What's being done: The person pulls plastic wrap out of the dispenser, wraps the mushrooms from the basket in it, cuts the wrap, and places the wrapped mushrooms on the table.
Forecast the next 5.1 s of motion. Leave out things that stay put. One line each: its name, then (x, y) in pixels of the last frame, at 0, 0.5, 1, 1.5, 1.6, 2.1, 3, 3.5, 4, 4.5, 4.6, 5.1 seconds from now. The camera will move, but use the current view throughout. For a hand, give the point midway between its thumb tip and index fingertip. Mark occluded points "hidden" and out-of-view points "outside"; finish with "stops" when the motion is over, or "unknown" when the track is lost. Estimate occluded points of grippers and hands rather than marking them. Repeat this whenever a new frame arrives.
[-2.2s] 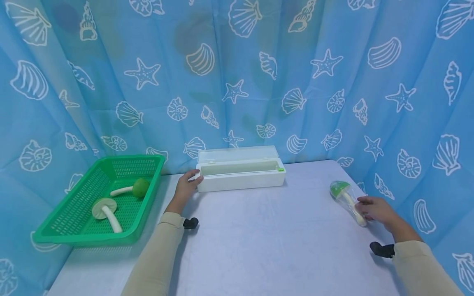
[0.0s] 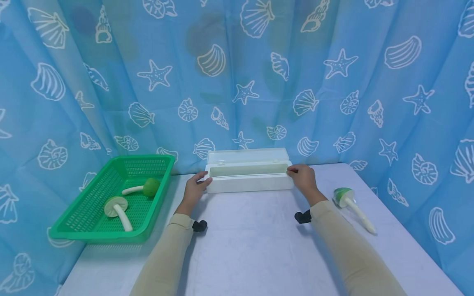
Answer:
small green slide cutter: (290, 171) (254, 174) (230, 175) (213, 175) (210, 177) (209, 177) hidden hidden hidden hidden hidden hidden
left hand: (214, 174) (215, 174) (214, 173) (214, 173) (215, 174) (214, 174) (212, 172) (223, 174) (226, 171) (228, 169) (228, 169) (236, 172)
right hand: (290, 170) (259, 172) (237, 175) (220, 175) (219, 174) (223, 175) (279, 178) (284, 169) (284, 165) stops

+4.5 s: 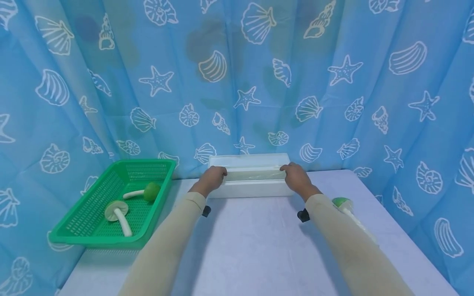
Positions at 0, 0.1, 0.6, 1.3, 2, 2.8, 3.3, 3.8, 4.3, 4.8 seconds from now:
left hand: (229, 174) (229, 174) (237, 177) (241, 175) (239, 176) (243, 175) (243, 176) (240, 178) (233, 177) (234, 180)

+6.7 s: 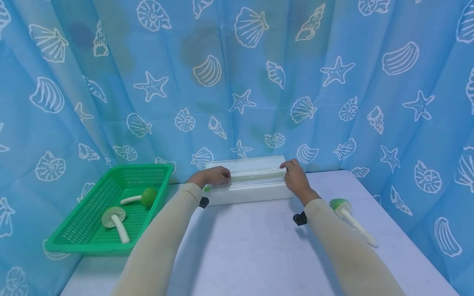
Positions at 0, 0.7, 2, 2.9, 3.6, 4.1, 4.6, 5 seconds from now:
left hand: (233, 180) (228, 183) (234, 180) (231, 180) (230, 182) (233, 186) (235, 187) (241, 185)

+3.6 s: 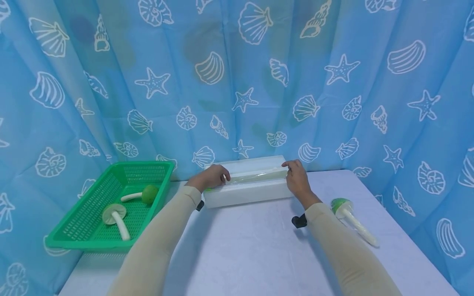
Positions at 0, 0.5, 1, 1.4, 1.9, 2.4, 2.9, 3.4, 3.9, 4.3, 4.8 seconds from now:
left hand: (231, 180) (234, 184) (236, 186) (242, 184) (241, 174) (242, 174) (232, 176) (224, 177) (224, 175) stops

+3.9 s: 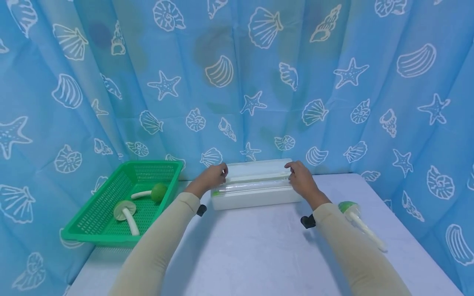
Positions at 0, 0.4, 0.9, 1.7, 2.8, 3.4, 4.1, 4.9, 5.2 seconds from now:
clear plastic wrap: (257, 180) (256, 180) (256, 179) (258, 176) (257, 168) (257, 165) (258, 164) (260, 162) (259, 170)
left hand: (231, 176) (230, 174) (229, 173) (230, 171) (226, 160) (224, 154) (225, 146) (230, 145) (231, 154)
right hand: (290, 169) (290, 168) (291, 171) (296, 166) (298, 150) (298, 143) (302, 137) (301, 137) (295, 151)

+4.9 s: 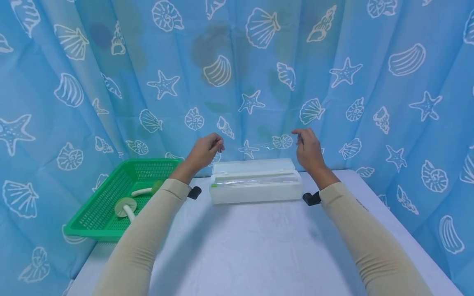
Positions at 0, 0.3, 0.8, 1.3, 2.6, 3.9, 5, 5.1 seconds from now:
clear plastic wrap: (258, 161) (257, 169) (256, 167) (260, 164) (258, 155) (259, 154) (256, 217) (256, 218)
left hand: (228, 144) (229, 153) (228, 151) (230, 146) (219, 132) (219, 124) (226, 238) (226, 242)
right hand: (298, 136) (292, 150) (292, 150) (302, 136) (305, 120) (312, 115) (291, 218) (292, 219)

